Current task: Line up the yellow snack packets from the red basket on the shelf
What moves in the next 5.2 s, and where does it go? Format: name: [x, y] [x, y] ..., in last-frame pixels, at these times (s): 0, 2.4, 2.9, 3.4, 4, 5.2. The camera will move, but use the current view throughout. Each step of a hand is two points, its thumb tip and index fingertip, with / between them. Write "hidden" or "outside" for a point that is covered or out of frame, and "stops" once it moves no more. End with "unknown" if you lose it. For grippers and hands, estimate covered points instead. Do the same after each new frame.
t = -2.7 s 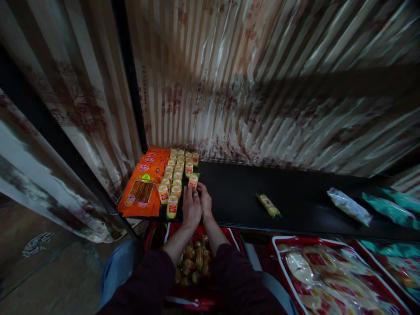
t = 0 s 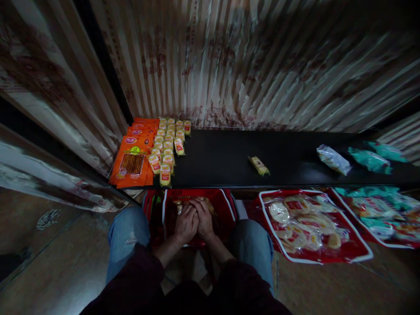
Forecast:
left hand: [197, 213]/[202, 211] [187, 218]/[184, 212] [190, 235]/[198, 221] [187, 237]/[194, 221] [188, 232]/[188, 218] [191, 231]/[187, 219]

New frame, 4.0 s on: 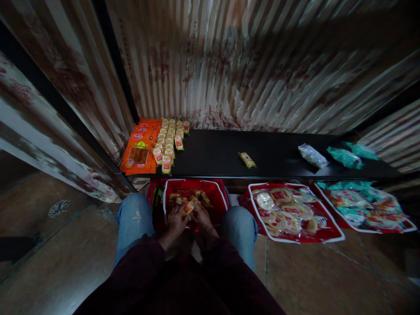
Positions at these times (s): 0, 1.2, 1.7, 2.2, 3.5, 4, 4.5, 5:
yellow snack packet with red label: [188, 207] [188, 205] [187, 206] [194, 205] [191, 203] [193, 199] [191, 171] [185, 152]
left hand: [186, 216]/[186, 204] [188, 214]/[185, 205] [188, 213]/[187, 209] [187, 211]/[186, 208] [187, 211]/[188, 204] [187, 211]/[191, 200] [186, 182]/[188, 172] [185, 161]/[184, 156]

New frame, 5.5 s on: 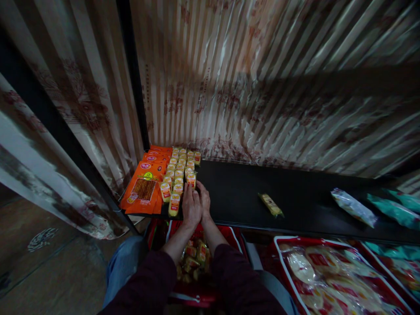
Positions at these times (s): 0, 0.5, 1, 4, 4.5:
right hand: [196, 192]/[195, 183] [195, 191]/[193, 181] [193, 192]/[190, 183] [191, 267]/[189, 260] [189, 260]/[190, 258]

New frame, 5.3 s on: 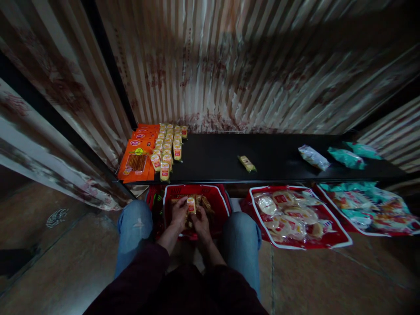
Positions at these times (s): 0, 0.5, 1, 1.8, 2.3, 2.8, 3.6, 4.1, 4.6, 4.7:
yellow snack packet with red label: [191, 206] [195, 197] [196, 187] [191, 189] [191, 191] [189, 190] [193, 189] [184, 173] [181, 162] [180, 161]
left hand: [189, 204]/[188, 198] [193, 206]/[192, 199] [200, 195]/[196, 192] [191, 194]/[189, 192] [190, 197]/[188, 195] [188, 198]/[187, 194] [189, 197]/[189, 192] [186, 183]/[185, 177] [184, 171]/[182, 165] [184, 170]/[182, 164]
right hand: [192, 213]/[194, 206] [197, 206]/[200, 201] [201, 203]/[200, 192] [196, 201]/[192, 193] [194, 204]/[190, 197] [191, 203]/[190, 194] [190, 201]/[193, 196] [187, 182]/[188, 176] [184, 170]/[184, 167] [184, 170]/[184, 166]

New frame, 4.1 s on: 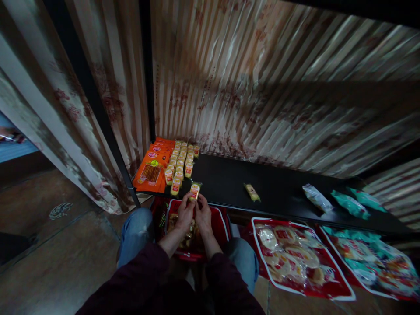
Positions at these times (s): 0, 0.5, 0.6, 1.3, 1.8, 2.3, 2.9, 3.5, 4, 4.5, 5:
yellow snack packet with red label: [194, 192] [192, 181] [191, 179] [190, 175] stops
yellow snack packet with red label: [175, 186] [175, 186] [175, 186] [175, 186] [175, 186] [175, 186] [175, 186] [178, 178] stops
left hand: [195, 201]/[195, 196] [194, 190]/[193, 184] [194, 189]/[193, 183] [195, 186]/[193, 179] [194, 185]/[193, 178] [192, 185]/[191, 178] [178, 198]/[171, 186] [176, 190]/[172, 178] [175, 189]/[172, 177] [176, 188]/[173, 178] [178, 190]/[174, 181]
right hand: [196, 201]/[196, 195] [193, 188]/[193, 185] [193, 188]/[193, 184] [192, 185]/[192, 180] [194, 181]/[195, 176] [193, 179]/[191, 173] [187, 189]/[185, 186] [180, 186]/[182, 180] [178, 185]/[180, 178] [180, 185]/[182, 179] [182, 184]/[181, 177]

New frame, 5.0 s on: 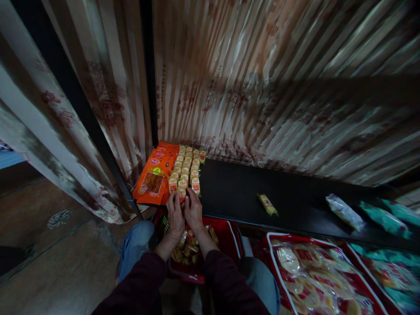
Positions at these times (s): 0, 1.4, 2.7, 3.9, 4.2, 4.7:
right hand: [188, 196]/[186, 188] [184, 201]/[187, 192] [186, 202]/[183, 192] [193, 187]/[200, 180] [192, 184]/[199, 178] [197, 182]/[200, 179]

